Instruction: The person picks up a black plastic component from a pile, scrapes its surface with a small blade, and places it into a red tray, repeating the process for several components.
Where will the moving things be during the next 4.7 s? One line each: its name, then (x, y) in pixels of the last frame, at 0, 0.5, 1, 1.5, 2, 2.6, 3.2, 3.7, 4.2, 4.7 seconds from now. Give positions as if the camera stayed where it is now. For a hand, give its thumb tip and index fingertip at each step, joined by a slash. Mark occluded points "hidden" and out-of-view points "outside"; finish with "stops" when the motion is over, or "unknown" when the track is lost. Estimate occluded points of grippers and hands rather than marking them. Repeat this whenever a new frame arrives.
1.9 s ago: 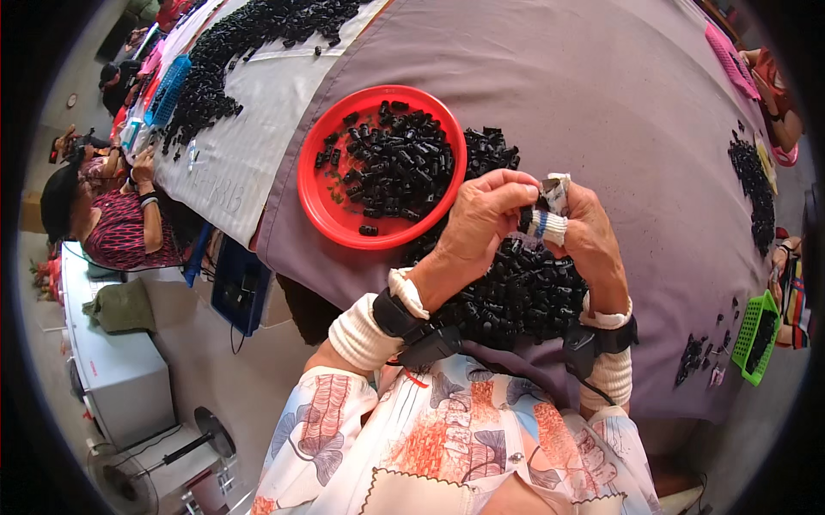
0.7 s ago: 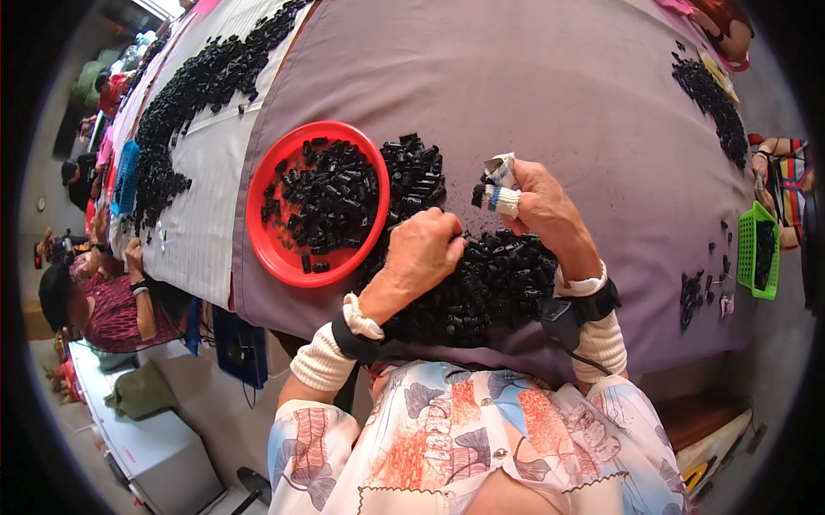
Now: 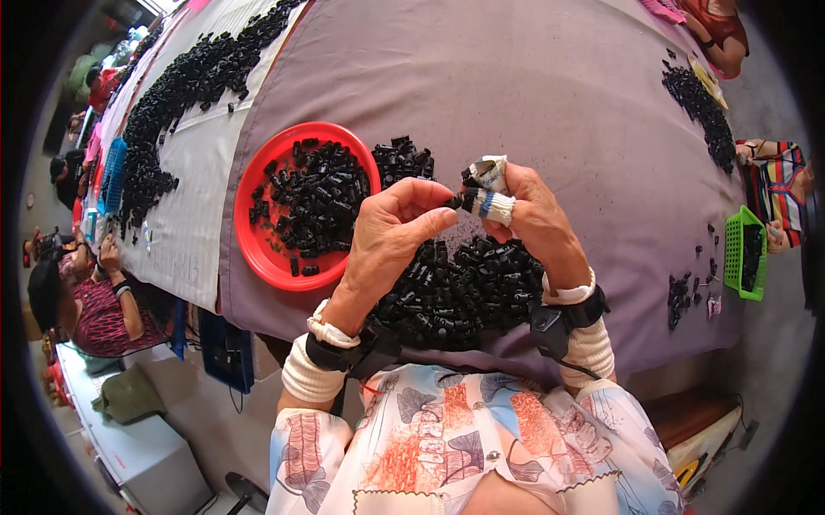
small blade with cloth-wrapped handle: (487, 173) (498, 169) (506, 172) (498, 175) (476, 186) (489, 176) (500, 190) (494, 192) stops
black plastic component: (455, 202) (464, 199) (482, 200) (451, 188) (442, 199) (445, 189) (473, 195) (475, 202) (475, 204) (466, 197)
left hand: (451, 212)/(447, 198) (461, 213)/(461, 195) (479, 211)/(478, 199) (437, 185)/(452, 181) (422, 186)/(448, 176) (435, 181)/(453, 170) (453, 182)/(475, 172) (455, 187)/(475, 172) (455, 184)/(475, 175) (449, 183)/(467, 173)
right hand: (470, 193)/(468, 191) (483, 190)/(476, 187) (495, 193)/(491, 191) (484, 196)/(490, 200) (466, 216)/(469, 211) (483, 201)/(483, 195) (479, 228)/(491, 211) (476, 228)/(490, 213) (476, 228)/(491, 216) (471, 223)/(486, 215)

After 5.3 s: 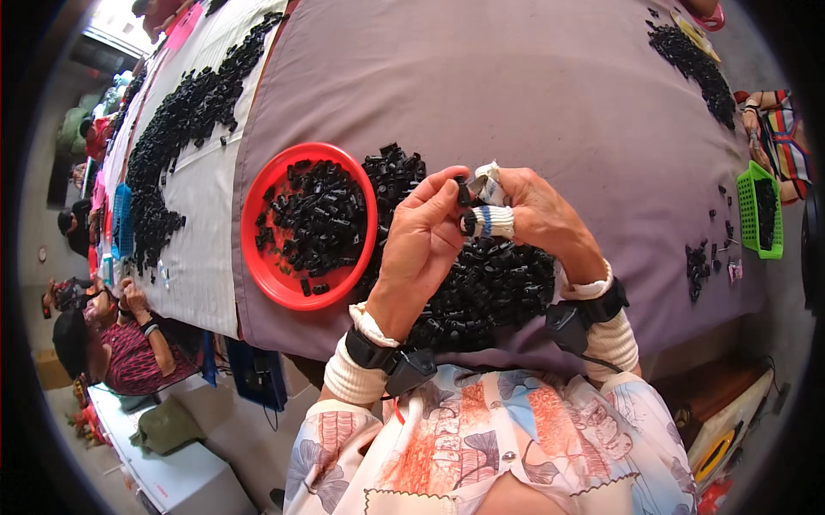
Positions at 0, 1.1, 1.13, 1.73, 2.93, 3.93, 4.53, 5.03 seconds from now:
small blade with cloth-wrapped handle: (483, 184) (477, 183) (476, 184) (474, 187) (468, 186) (494, 155) (496, 171) (486, 174)
left hand: (444, 182)/(463, 169) (438, 188)/(456, 172) (438, 189)/(455, 172) (443, 191)/(457, 174) (433, 186)/(449, 172) (275, 242)/(272, 230) (434, 202)/(423, 194) (433, 202)/(425, 195)
right hand: (466, 223)/(484, 206) (462, 223)/(475, 203) (462, 224)/(475, 204) (462, 223)/(473, 208) (453, 223)/(469, 206) (478, 173)/(484, 186) (481, 189)/(493, 195) (476, 194)/(481, 198)

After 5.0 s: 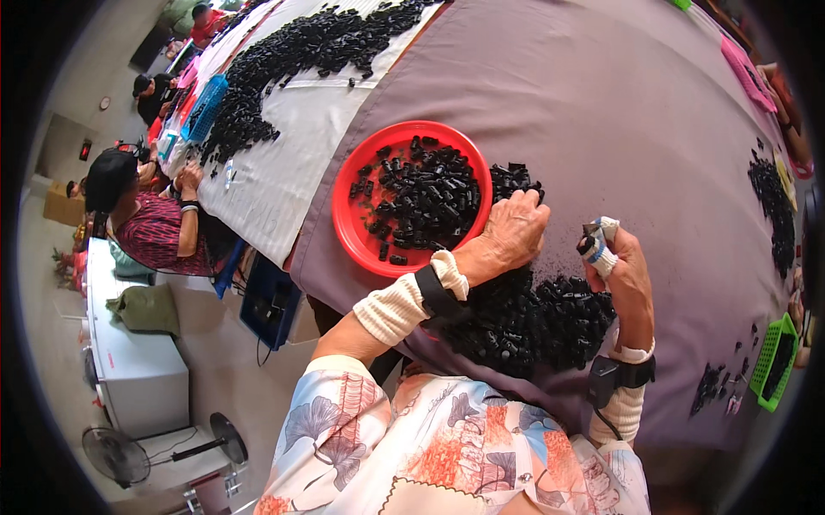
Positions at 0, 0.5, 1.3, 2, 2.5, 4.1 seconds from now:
small blade with cloth-wrapped handle: (599, 229) (595, 216) (587, 219) (588, 224) (584, 225) (571, 233)
black plastic component: hidden (540, 226) (555, 234) (555, 236) (557, 232) (541, 231)
left hand: (535, 230)/(530, 222) (542, 235)/(537, 220) (551, 243)/(557, 222) (554, 246)/(560, 223) (549, 225)/(555, 211) (530, 224)/(546, 206)
right hand: (585, 242)/(586, 247) (576, 230)/(577, 235) (570, 232)/(569, 240) (573, 237)/(568, 246) (569, 240)/(567, 250) (550, 252)/(552, 251)

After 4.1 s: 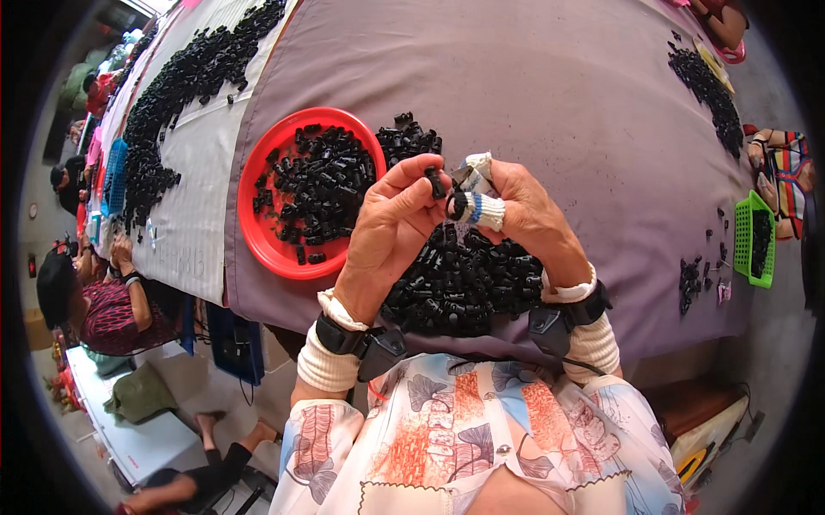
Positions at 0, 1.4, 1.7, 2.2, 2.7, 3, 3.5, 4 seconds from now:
black plastic component: (436, 183) (457, 198) stops
left hand: (420, 179)/(434, 155) (442, 186)/(460, 169) (448, 185)/(461, 169) (450, 184)/(466, 171) (450, 185)/(462, 167) (453, 188)/(461, 167) (448, 183)/(466, 170) (446, 183)/(466, 172)
right hand: (453, 202)/(459, 199) (453, 220)/(472, 206) (456, 220)/(476, 210) (457, 221)/(478, 210) (453, 221)/(474, 213) (452, 222)/(472, 216) (457, 227)/(483, 218) (461, 227)/(480, 217)

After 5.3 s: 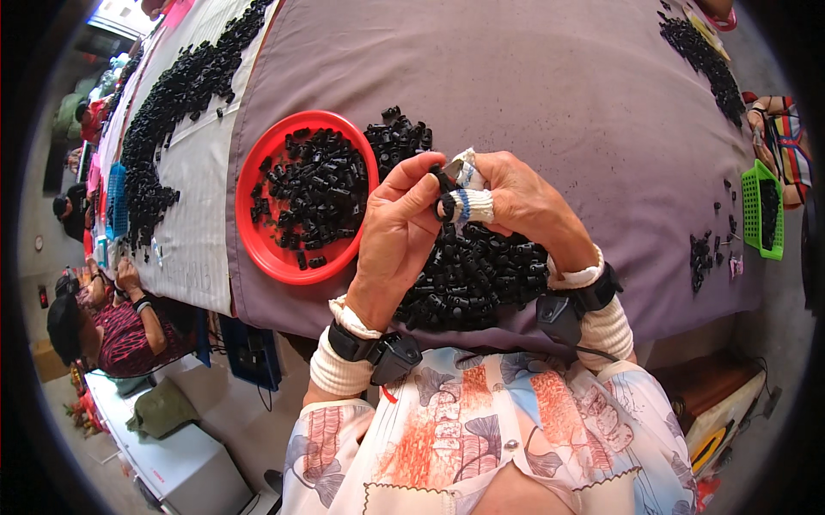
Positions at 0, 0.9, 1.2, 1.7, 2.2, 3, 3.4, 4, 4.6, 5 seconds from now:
small blade with cloth-wrapped handle: (462, 170) (462, 176) (470, 165) (469, 165) (463, 168) (462, 178) (462, 172) (464, 180) (486, 149) (489, 155)
right hand: (441, 205)/(466, 202) (444, 213)/(469, 209) (447, 199)/(465, 200) (447, 202)/(459, 192) (440, 207)/(456, 197) (444, 217)/(468, 205) (449, 209)/(462, 206) (450, 210)/(465, 206) (472, 167)/(487, 180) (475, 176)/(487, 184)

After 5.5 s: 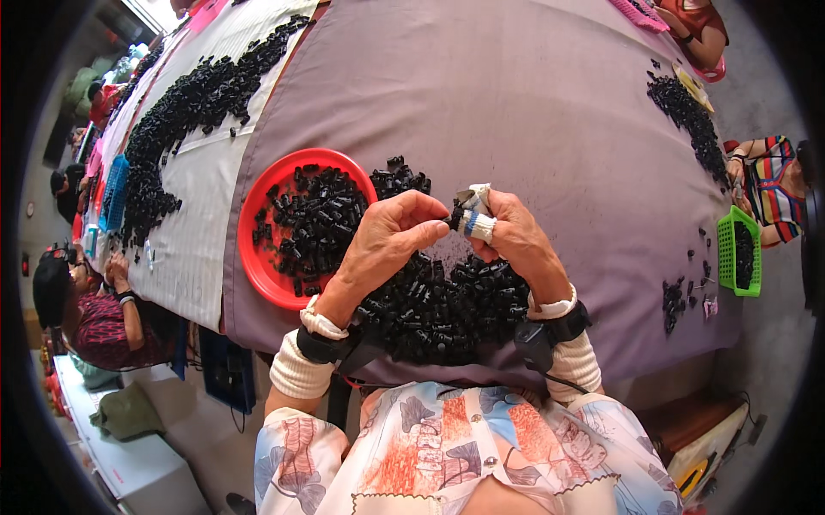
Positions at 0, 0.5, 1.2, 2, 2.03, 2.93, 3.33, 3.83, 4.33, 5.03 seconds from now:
small blade with cloth-wrapped handle: (473, 197) (476, 197) (469, 209) (463, 219) (462, 220) (463, 218) (463, 219) (463, 218) (461, 221) (469, 216)
black plastic component: (450, 219) (443, 211) (440, 220) (446, 230) (446, 231) (448, 229) (449, 230) (442, 225) (446, 230) (372, 234)
left hand: (444, 225)/(444, 219) (432, 210)/(441, 201) (424, 206)/(441, 200) (428, 211)/(448, 205) (429, 211)/(449, 205) (433, 210)/(451, 206) (438, 214)/(452, 207) (423, 210)/(444, 206) (431, 210)/(448, 206) (360, 218)/(373, 210)
right hand: (462, 216)/(468, 224) (461, 216)/(463, 221) (448, 237)/(458, 233) (449, 248)/(457, 239) (448, 248)/(457, 239) (442, 251)/(458, 240) (444, 249)/(455, 242) (443, 247)/(460, 245) (443, 252)/(458, 243) (451, 241)/(460, 241)

